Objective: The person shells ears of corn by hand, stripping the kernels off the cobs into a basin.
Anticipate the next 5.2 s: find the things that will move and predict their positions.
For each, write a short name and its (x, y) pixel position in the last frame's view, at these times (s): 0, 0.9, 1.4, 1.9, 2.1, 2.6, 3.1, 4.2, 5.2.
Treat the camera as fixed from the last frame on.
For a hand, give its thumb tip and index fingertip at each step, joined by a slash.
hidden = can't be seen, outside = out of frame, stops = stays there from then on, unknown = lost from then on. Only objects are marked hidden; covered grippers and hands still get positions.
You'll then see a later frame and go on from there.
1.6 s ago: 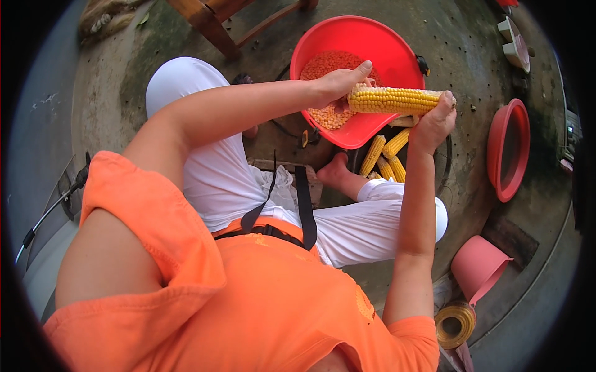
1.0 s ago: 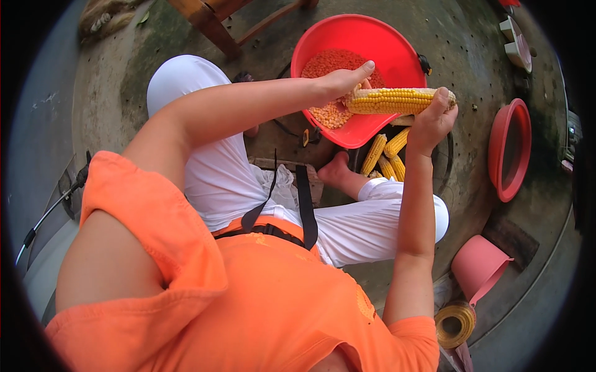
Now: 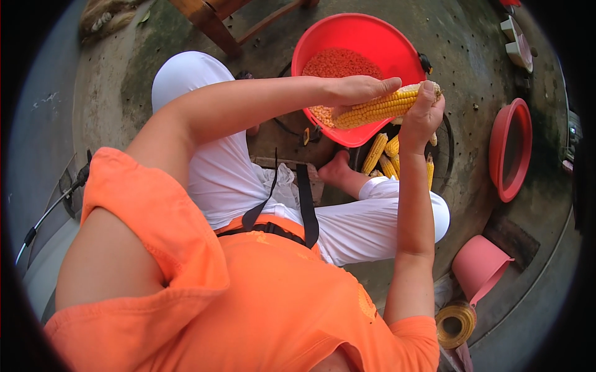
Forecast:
partly shelled yellow ear of corn: (386, 105) (380, 105) (387, 103) (390, 103) (393, 101) (385, 100) (376, 71) (360, 96) (354, 92)
left hand: (399, 86)/(391, 109) (396, 84)/(389, 105) (393, 93)/(383, 99) (390, 93)/(381, 103) (389, 85)/(382, 96) (394, 86)/(388, 96) (379, 53)/(388, 68) (368, 64)/(362, 83) (358, 48)/(352, 63)
right hand: (431, 84)/(423, 86) (427, 83)/(414, 84) (437, 87)/(423, 91) (439, 87)/(425, 91) (443, 88)/(428, 92) (431, 81)/(419, 85) (392, 75)/(391, 79) (336, 119)/(335, 119) (330, 122)/(336, 109)

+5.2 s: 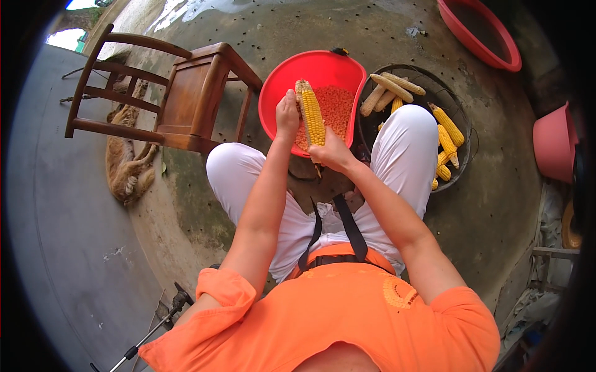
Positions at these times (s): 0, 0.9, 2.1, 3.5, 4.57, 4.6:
partly shelled yellow ear of corn: (312, 117) (316, 120) (317, 123) (314, 118) (307, 100) (307, 97)
left hand: (287, 90)/(298, 101) (300, 94)/(302, 102) (302, 93)/(311, 108) (294, 95)/(312, 102) (277, 78)/(300, 81) (277, 77)/(300, 80)
right hand: (311, 149)/(313, 138) (311, 151)/(331, 136) (313, 150)/(333, 135) (307, 143)/(323, 132) (303, 126)/(305, 121) (304, 122)/(305, 119)

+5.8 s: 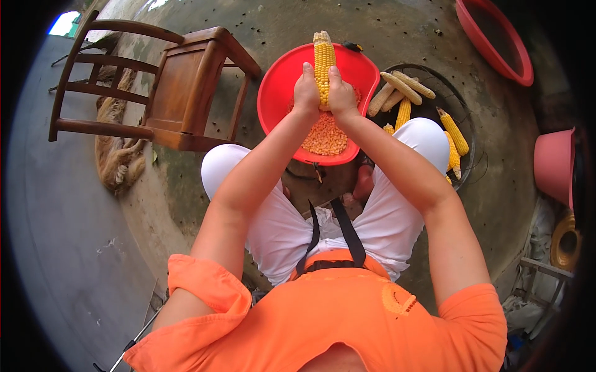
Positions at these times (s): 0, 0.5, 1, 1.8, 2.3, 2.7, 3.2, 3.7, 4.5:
partly shelled yellow ear of corn: (325, 71) (320, 69) (322, 67) (336, 67) (335, 63) (334, 61) (327, 60) (319, 63) (314, 68)
left hand: (304, 65)/(323, 71) (302, 61)/(315, 67) (309, 57)/(321, 66) (317, 65)/(323, 88) (318, 70)/(323, 84) (314, 69)/(324, 89) (311, 66)/(323, 91) (302, 63)/(317, 81) (293, 61)/(308, 77)
right hand: (335, 65)/(320, 76) (332, 67)/(315, 86) (334, 60)/(320, 77) (339, 59)/(326, 78) (343, 56)/(325, 72) (340, 57)/(324, 73) (336, 60)/(319, 75) (328, 63)/(314, 82) (320, 75)/(309, 87)

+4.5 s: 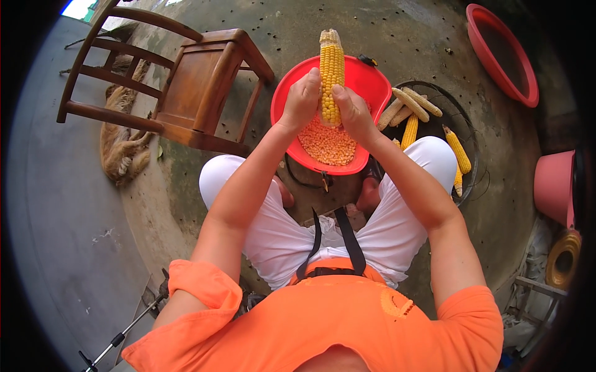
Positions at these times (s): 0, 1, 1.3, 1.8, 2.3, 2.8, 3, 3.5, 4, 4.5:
partly shelled yellow ear of corn: (332, 78) (334, 89) (338, 98) (335, 99) (329, 98) (330, 98) (335, 115) (335, 121) (346, 111) (331, 124)
left hand: (312, 69)/(324, 86) (320, 59)/(337, 80) (327, 76)/(329, 89) (318, 72)/(322, 89) (311, 72)/(320, 85) (314, 71)/(335, 84) (330, 83)/(345, 90) (341, 94)/(352, 101) (332, 88)/(348, 106) (334, 88)/(348, 98)
right hand: (338, 86)/(325, 96) (338, 101)/(325, 105) (353, 95)/(334, 110) (348, 94)/(330, 109) (334, 102)/(330, 113) (346, 85)/(343, 99) (352, 72)/(346, 90) (334, 83)/(341, 88) (351, 73)/(356, 80) (317, 101)/(329, 96)

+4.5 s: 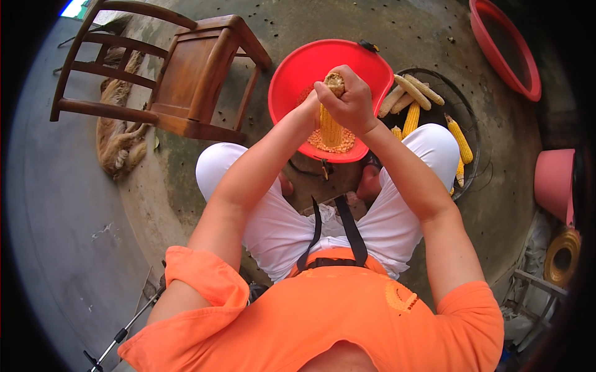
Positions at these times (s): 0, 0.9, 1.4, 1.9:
partly shelled yellow ear of corn: (332, 111) (340, 94) (347, 91) (360, 86)
right hand: (317, 87)/(329, 82) (346, 59)/(353, 63) (354, 59)/(365, 61) (384, 48)/(385, 56)

